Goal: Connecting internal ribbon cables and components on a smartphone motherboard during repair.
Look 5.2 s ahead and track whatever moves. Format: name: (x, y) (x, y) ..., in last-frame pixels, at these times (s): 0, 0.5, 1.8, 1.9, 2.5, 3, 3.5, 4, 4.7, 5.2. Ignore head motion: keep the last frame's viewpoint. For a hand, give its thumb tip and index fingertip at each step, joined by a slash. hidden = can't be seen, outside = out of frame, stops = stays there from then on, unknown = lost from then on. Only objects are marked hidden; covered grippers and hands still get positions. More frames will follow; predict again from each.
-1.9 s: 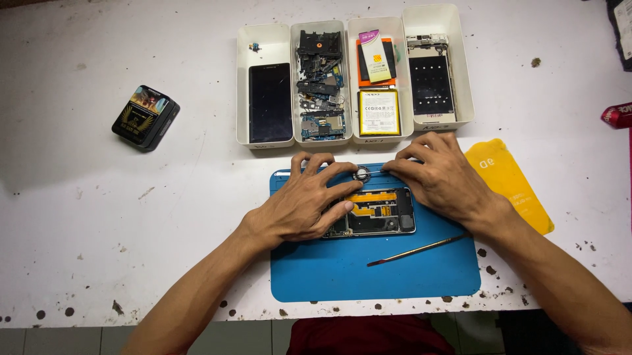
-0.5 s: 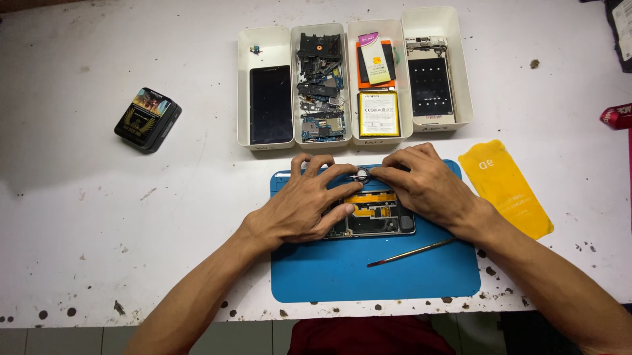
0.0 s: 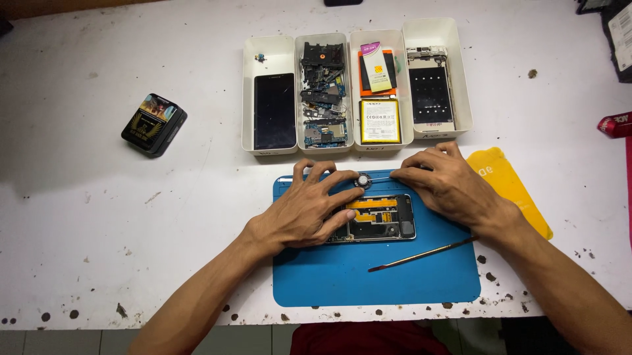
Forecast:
small dark precision screwdriver: (394, 179) (392, 173) (390, 181) (394, 181) (387, 180) (389, 179) (381, 180) (408, 179) (419, 154) (442, 136)
left hand: (353, 211)/(362, 193) (355, 211)/(361, 194) (354, 212)/(362, 194) (353, 211)/(362, 193) (354, 212)/(362, 194) (354, 212)/(363, 194) (354, 212)/(362, 194) (357, 211)/(359, 194) (294, 168)/(296, 165) (285, 184)/(283, 185)
right hand: (404, 179)/(395, 178) (402, 172)/(391, 172) (394, 181)/(386, 180) (400, 181)/(393, 181) (397, 179)/(389, 180) (398, 178)/(390, 178) (392, 181)/(382, 179) (404, 177)/(403, 172) (419, 151)/(417, 140) (449, 130)/(447, 125)

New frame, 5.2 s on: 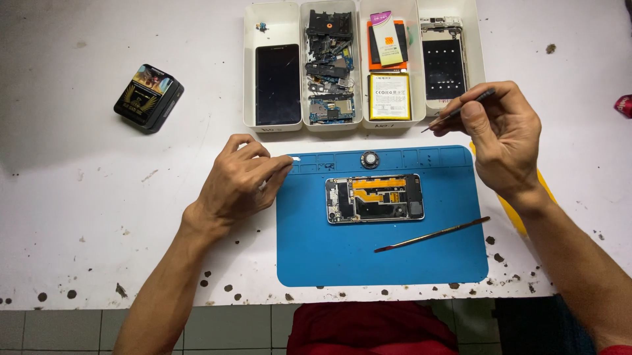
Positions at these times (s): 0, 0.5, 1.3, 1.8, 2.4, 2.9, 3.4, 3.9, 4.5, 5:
small dark precision screwdriver: (458, 110) (429, 133) (471, 111) (485, 105) (509, 100) (491, 107) (467, 115) (398, 154) (372, 180) (392, 144)
left hand: (290, 162)/(287, 163) (309, 196)/(318, 178) (323, 164)/(322, 161) (318, 165)/(323, 161) (323, 173)/(307, 180) (320, 178)/(320, 168) (320, 170)/(317, 171) (313, 172)/(325, 164) (336, 228)/(333, 180) (329, 212)/(322, 178)
right hand: (467, 104)/(465, 99) (431, 129)/(429, 123) (479, 102)/(477, 99) (494, 94)/(491, 92) (520, 81)/(518, 84) (496, 92)/(502, 93) (479, 111)/(477, 103) (399, 151)/(394, 148) (364, 177)/(361, 173) (392, 143)/(385, 135)

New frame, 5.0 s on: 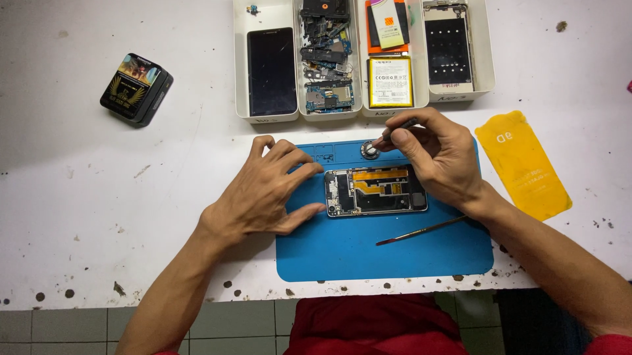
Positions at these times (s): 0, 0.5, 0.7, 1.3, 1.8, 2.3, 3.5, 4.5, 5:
small dark precision screwdriver: (393, 134) (346, 158) (341, 156) (333, 165) (325, 166) (326, 164) (325, 166) (323, 171) (327, 168)
left hand: (328, 207)/(321, 170) (320, 200)/(325, 190) (316, 200)/(326, 191) (316, 198)/(324, 190) (314, 199)/(321, 192) (315, 198)/(321, 192) (326, 177)/(328, 147) (321, 173)/(325, 150) (323, 170)/(323, 146)
right hand: (393, 133)/(385, 124) (343, 152)/(341, 148) (338, 152)/(333, 148) (324, 165)/(319, 159) (321, 163)/(313, 161) (320, 164)/(314, 159) (327, 169)/(318, 163) (329, 172)/(320, 173) (326, 173)/(316, 165)

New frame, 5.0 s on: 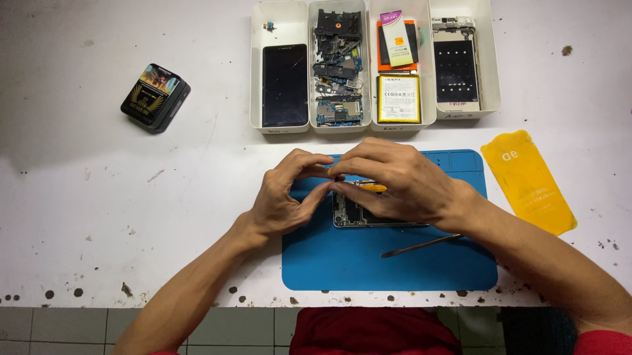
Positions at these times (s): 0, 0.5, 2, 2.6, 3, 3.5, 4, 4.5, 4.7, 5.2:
left hand: (333, 181)/(334, 157) (334, 182)/(332, 159) (335, 184)/(343, 176) (338, 182)/(342, 177) (333, 181)/(338, 174) (329, 181)/(334, 157) (332, 181)/(337, 158) (332, 179)/(336, 159) (333, 179)/(337, 158) (332, 181)/(339, 171)

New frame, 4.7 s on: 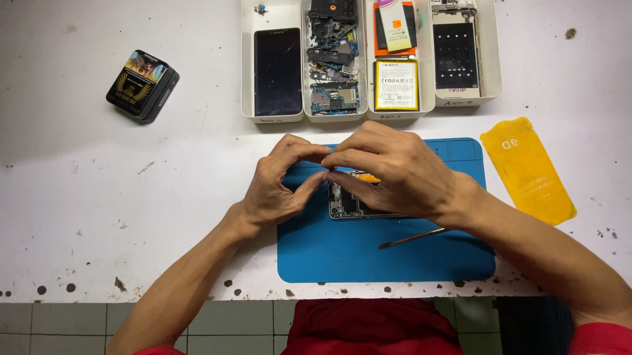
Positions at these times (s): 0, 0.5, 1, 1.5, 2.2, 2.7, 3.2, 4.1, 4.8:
left hand: (328, 169)/(332, 148) (327, 171)/(335, 161) (329, 174)/(338, 167) (333, 175)/(336, 168) (330, 175)/(336, 168) (331, 175)/(335, 169) (330, 174)/(335, 168) stops

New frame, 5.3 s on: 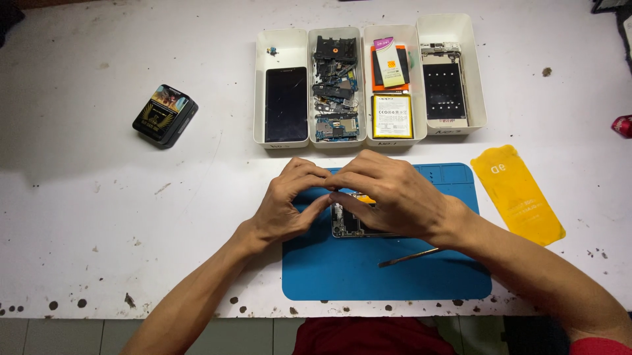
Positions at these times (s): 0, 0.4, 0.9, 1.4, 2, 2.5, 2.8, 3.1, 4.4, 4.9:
small dark precision screwdriver: (333, 189) (329, 194) (334, 192) (334, 190) (338, 186) (354, 183) (353, 184) (353, 186) (400, 178) (408, 176)
left hand: (335, 194)/(339, 186) (334, 195)/(338, 191) (334, 196)/(341, 185) (336, 196)/(337, 187) (308, 174)/(319, 172) (312, 190)/(323, 185) (314, 193)/(325, 187) (316, 193)/(328, 186) (368, 216)/(373, 190) (371, 214)/(374, 188)
right hand: (336, 193)/(326, 187) (335, 198)/(323, 194) (336, 195)/(327, 190) (335, 195)/(329, 188) (341, 189)/(329, 185) (357, 184)/(355, 186) (356, 186)/(355, 187) (356, 187)/(356, 188) (410, 183)/(404, 179) (419, 178)/(414, 177)

